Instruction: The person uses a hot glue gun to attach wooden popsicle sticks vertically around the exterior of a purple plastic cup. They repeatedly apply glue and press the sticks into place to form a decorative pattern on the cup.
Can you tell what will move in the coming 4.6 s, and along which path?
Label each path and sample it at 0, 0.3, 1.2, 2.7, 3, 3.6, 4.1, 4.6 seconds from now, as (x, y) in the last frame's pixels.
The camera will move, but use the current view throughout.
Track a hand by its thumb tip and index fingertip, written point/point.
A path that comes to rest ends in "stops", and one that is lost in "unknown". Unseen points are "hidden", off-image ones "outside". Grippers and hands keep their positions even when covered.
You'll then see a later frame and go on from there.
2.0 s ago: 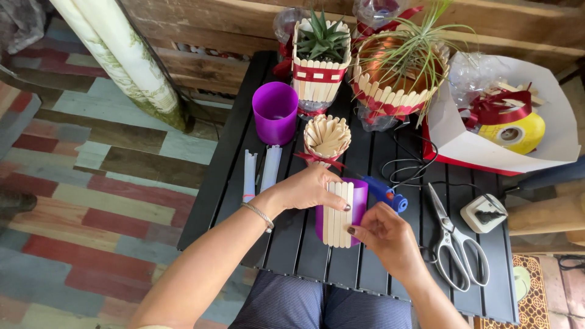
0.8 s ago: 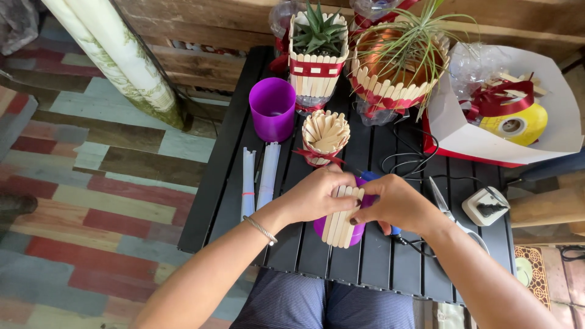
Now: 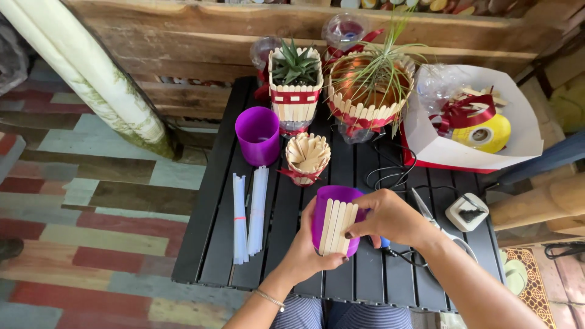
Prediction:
blue hot glue gun: (383, 238) (383, 238) (383, 238) (378, 230) (369, 226) (373, 226) stops
left hand: (343, 259)/(320, 198) (342, 260)/(320, 198) (333, 247)/(320, 200) stops
right hand: (349, 234)/(352, 234) (355, 190)/(347, 182) (409, 211)/(413, 195) (385, 250)/(392, 238) (375, 248)/(378, 241) (378, 251)/(386, 236) (377, 251)/(390, 234) (378, 252)/(391, 234)

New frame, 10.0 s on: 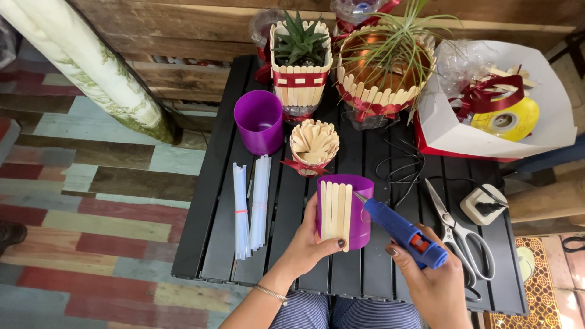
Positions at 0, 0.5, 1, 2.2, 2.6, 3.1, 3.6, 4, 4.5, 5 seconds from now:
right hand: (391, 249)/(401, 234) (391, 251)/(401, 236) (390, 253)/(402, 237) (389, 254)/(394, 247) (392, 251)/(392, 246) (392, 257)/(400, 246) (391, 261)/(403, 244) (391, 257)/(404, 245) (394, 250)/(407, 237) (393, 254)/(412, 232)

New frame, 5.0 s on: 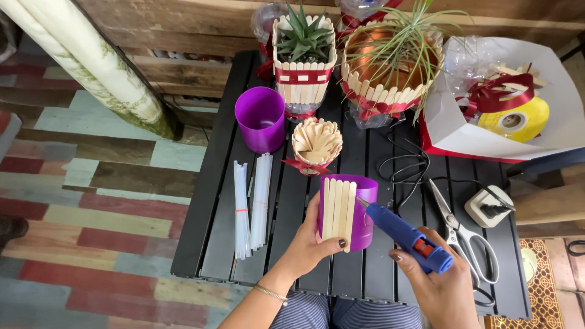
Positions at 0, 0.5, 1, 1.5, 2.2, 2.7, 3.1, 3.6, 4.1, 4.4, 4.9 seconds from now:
blue hot glue gun: (407, 237) (406, 245) (404, 248) (403, 247) (404, 249) (405, 252) (401, 260) (406, 254) (400, 267) (399, 268) (405, 253)
right hand: (396, 256)/(415, 234) (395, 265)/(414, 241) (393, 267)/(410, 245) (393, 267)/(413, 244) (392, 268)/(411, 246) (395, 273)/(413, 248) (390, 279)/(405, 263) (394, 274)/(410, 253) (391, 286)/(402, 270) (389, 286)/(404, 276) (393, 271)/(411, 261)

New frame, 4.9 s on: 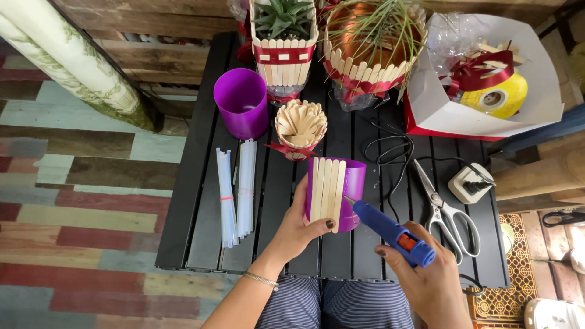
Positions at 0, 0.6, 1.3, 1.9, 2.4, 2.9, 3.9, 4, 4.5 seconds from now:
blue hot glue gun: (391, 232) (386, 248) (393, 228) (388, 248) (401, 216) (400, 217) (391, 243) (391, 246) (391, 249)
right hand: (380, 250)/(397, 240) (376, 266)/(392, 259) (382, 248)/(402, 228) (378, 267)/(396, 260) (392, 235)/(408, 219) (389, 237)/(409, 221) (382, 261)/(398, 249) (381, 264)/(395, 255) (379, 268)/(395, 263)

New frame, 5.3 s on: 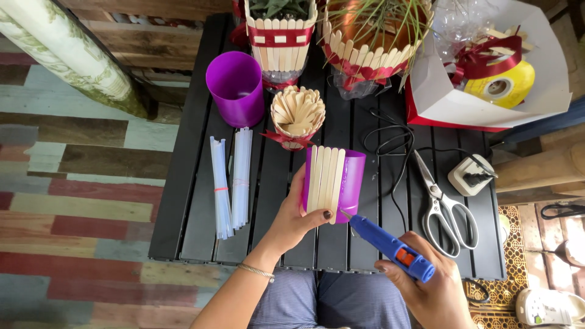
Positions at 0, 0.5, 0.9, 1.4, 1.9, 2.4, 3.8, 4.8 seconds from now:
blue hot glue gun: (389, 247) (389, 249) (388, 254) (389, 255) (391, 244) (388, 255) (389, 247) (406, 215)
right hand: (377, 264)/(397, 262) (376, 266)/(395, 264) (376, 271)/(394, 270) (378, 272)/(396, 270) (378, 264)/(398, 256) (377, 272)/(394, 271) (377, 263)/(397, 263) (392, 238)/(412, 220)

